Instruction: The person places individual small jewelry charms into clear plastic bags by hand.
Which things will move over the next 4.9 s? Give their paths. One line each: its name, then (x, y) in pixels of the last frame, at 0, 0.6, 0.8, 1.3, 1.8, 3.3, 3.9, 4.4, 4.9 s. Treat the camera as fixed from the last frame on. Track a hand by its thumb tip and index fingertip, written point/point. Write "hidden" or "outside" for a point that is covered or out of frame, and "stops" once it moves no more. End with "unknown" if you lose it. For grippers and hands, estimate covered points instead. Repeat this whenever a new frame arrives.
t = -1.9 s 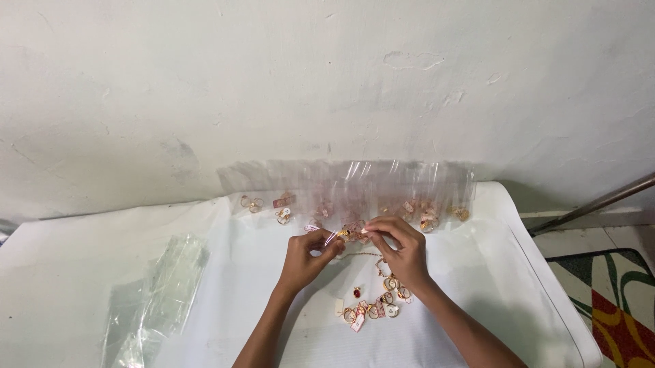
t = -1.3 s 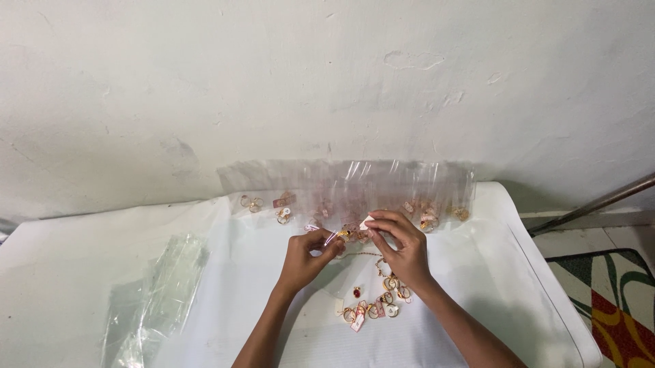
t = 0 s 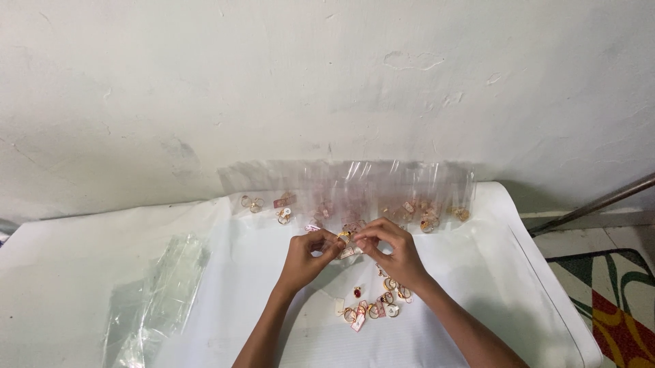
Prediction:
gold ring with paper tag: (345, 235) (347, 237) (350, 236) (339, 260) (340, 247) (424, 230) stops
clear plastic bag: (339, 254) (342, 257) (344, 261) (346, 269) (344, 239) (430, 206) stops
red stone gold pendant: (357, 291) (357, 291) (357, 291) (357, 291) (357, 291) (357, 291) (357, 291) (359, 284) (358, 262)
left hand: (341, 246)/(340, 245) (349, 253)/(347, 236) (348, 261)/(349, 242) (351, 274)/(355, 253) (346, 259)/(346, 239) (340, 247)/(337, 233) (337, 242)/(335, 231) (235, 235)/(211, 219) (212, 230)/(205, 213)
right hand: (359, 242)/(357, 239) (360, 238)/(359, 231) (365, 234)/(361, 229) (361, 244)/(348, 256) (364, 239)/(363, 221) (446, 218)/(451, 213) (370, 252)/(367, 247) (357, 297)/(358, 290) (354, 281)/(350, 276)

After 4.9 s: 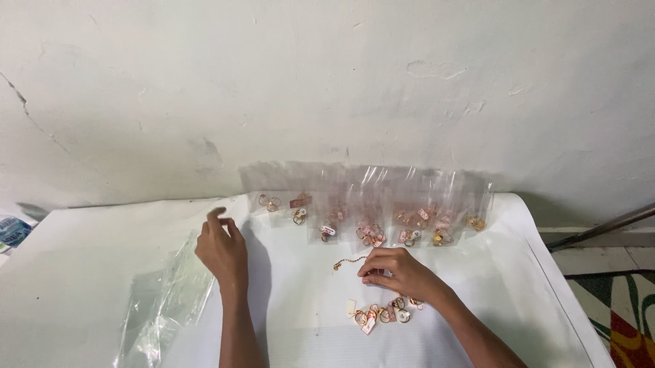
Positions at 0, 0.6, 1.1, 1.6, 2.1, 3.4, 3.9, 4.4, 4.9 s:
red stone gold pendant: (369, 265) (370, 238) (367, 246) (361, 244) (368, 246) (371, 244) (375, 238) (378, 232) (369, 240)
clear plastic bag: (212, 233) (306, 224) (352, 247) (354, 248) (354, 238) (356, 236) (358, 236) (352, 251) (357, 263)
left hand: (228, 226)/(223, 210) (303, 217)/(307, 205) (356, 250)/(358, 241) (355, 250)/(357, 247) (349, 244)/(353, 238) (348, 245)/(351, 235) (348, 241)/(345, 228) (344, 240)/(340, 222) (354, 252)/(354, 239)
right hand: (364, 283)/(361, 278) (376, 247)/(376, 237) (367, 252)/(372, 230) (363, 253)/(359, 248) (369, 248)/(372, 231) (373, 245)/(371, 233) (380, 237)/(377, 230) (379, 238)/(378, 227) (373, 247)/(370, 238)

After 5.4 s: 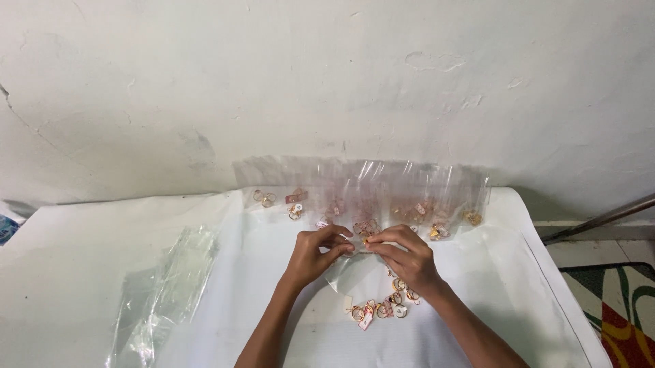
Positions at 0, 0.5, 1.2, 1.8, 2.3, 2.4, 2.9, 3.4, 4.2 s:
red stone gold pendant: (366, 241) (367, 238) (368, 247) (366, 253) (367, 246) (366, 247) (362, 242) (356, 260) (349, 264)
left hand: (351, 248)/(350, 235) (351, 249)/(351, 236) (354, 255)/(357, 245) (357, 260)/(360, 251) (359, 260)/(362, 246) (357, 258)/(360, 243) (355, 261)/(359, 245) (356, 269)/(364, 253) (355, 274)/(364, 258)
right hand: (374, 246)/(368, 249) (375, 244)/(373, 241) (374, 249)/(371, 243) (369, 258)/(366, 253) (374, 246)/(368, 250) (376, 241)/(368, 248) (378, 242)/(375, 236) (374, 241)/(361, 254) (370, 251)/(356, 261)

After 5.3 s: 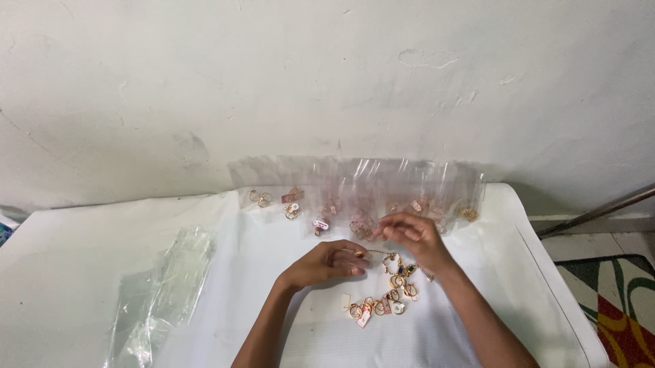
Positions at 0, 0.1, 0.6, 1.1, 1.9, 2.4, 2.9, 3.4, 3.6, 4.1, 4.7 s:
red stone gold pendant: (372, 238) (398, 236) (485, 214) (469, 222) stops
clear plastic bag: (379, 231) (404, 219) (489, 196) (473, 201) stops
gold charm with small tag: (356, 312) (356, 312) (356, 312) (356, 312) (356, 312) (355, 302) (360, 264) (363, 258) (363, 252) (368, 246) (359, 251)
clear plastic bag: hidden hidden hidden hidden hidden (216, 237) (238, 209) (276, 212) (316, 213) (344, 234) (343, 249)
left hand: (357, 274)/(366, 253) (355, 270)/(364, 250) (352, 262)/(359, 245) (353, 261)/(359, 243) (237, 245)/(220, 224) (222, 234)/(219, 222) (231, 207)/(231, 200) (265, 210)/(250, 200) (296, 221)/(288, 211) (329, 243)/(327, 231) (343, 241)/(339, 232)
right hand: (386, 233)/(379, 223) (421, 205)/(416, 199) (503, 194)/(496, 189) (490, 192)/(494, 180) (357, 303)/(339, 301) (352, 295)/(347, 298) (360, 263)/(357, 259) (363, 253)/(361, 250) (360, 249)/(359, 244) (366, 244)/(364, 236) (359, 248)/(357, 244)

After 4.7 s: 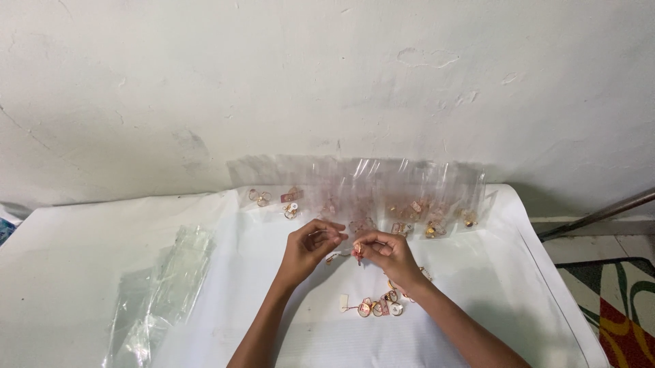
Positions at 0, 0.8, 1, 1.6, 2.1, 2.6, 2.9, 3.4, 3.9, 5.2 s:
gold charm with small tag: (357, 250) (354, 244) (356, 243) (394, 215) (393, 215) (390, 221) (384, 222) (355, 245) (366, 237) (376, 228)
clear plastic bag: (341, 248) (345, 253) (345, 254) (350, 258) (351, 258) (350, 257) (350, 257) (349, 253) (350, 247) (350, 234)
left hand: (341, 240)/(337, 231) (352, 250)/(347, 246) (354, 252)/(348, 245) (349, 248)/(346, 244) (349, 246)/(346, 245) (348, 247)/(346, 245) (348, 246)/(346, 245) (351, 250)/(352, 246) (345, 242)/(344, 241) (339, 236)/(320, 209)
right hand: (357, 248)/(355, 244) (361, 250)/(355, 235) (359, 250)/(355, 233) (399, 222)/(394, 204) (398, 224)/(393, 207) (389, 232)/(391, 212) (381, 234)/(385, 217) (359, 250)/(355, 240) (369, 240)/(365, 233) (378, 227)/(374, 217)

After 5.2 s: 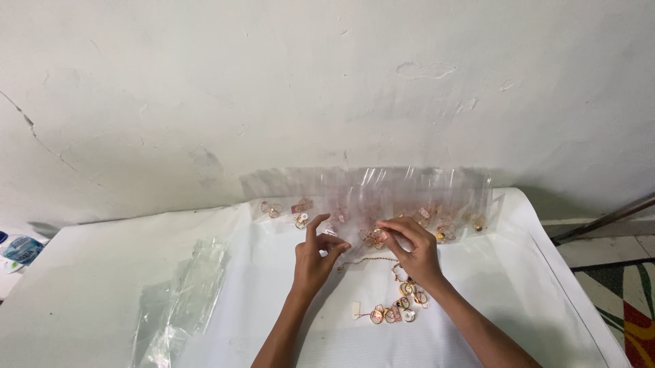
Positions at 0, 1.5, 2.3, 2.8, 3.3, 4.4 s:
gold charm with small tag: (382, 234) (359, 243) (356, 243) (357, 245) (357, 242) (354, 250)
clear plastic bag: (357, 240) (354, 252) (359, 256) (358, 257) (358, 257) (357, 270)
left hand: (346, 243)/(327, 216) (359, 253)/(357, 247) (357, 253)/(352, 254) (359, 255)/(354, 253) (355, 250)/(355, 250) (357, 254)/(358, 255)
right hand: (384, 233)/(379, 224) (367, 253)/(365, 238) (377, 243)/(377, 233) (373, 247)/(374, 240) (373, 245)/(371, 242) (363, 257)/(360, 246)

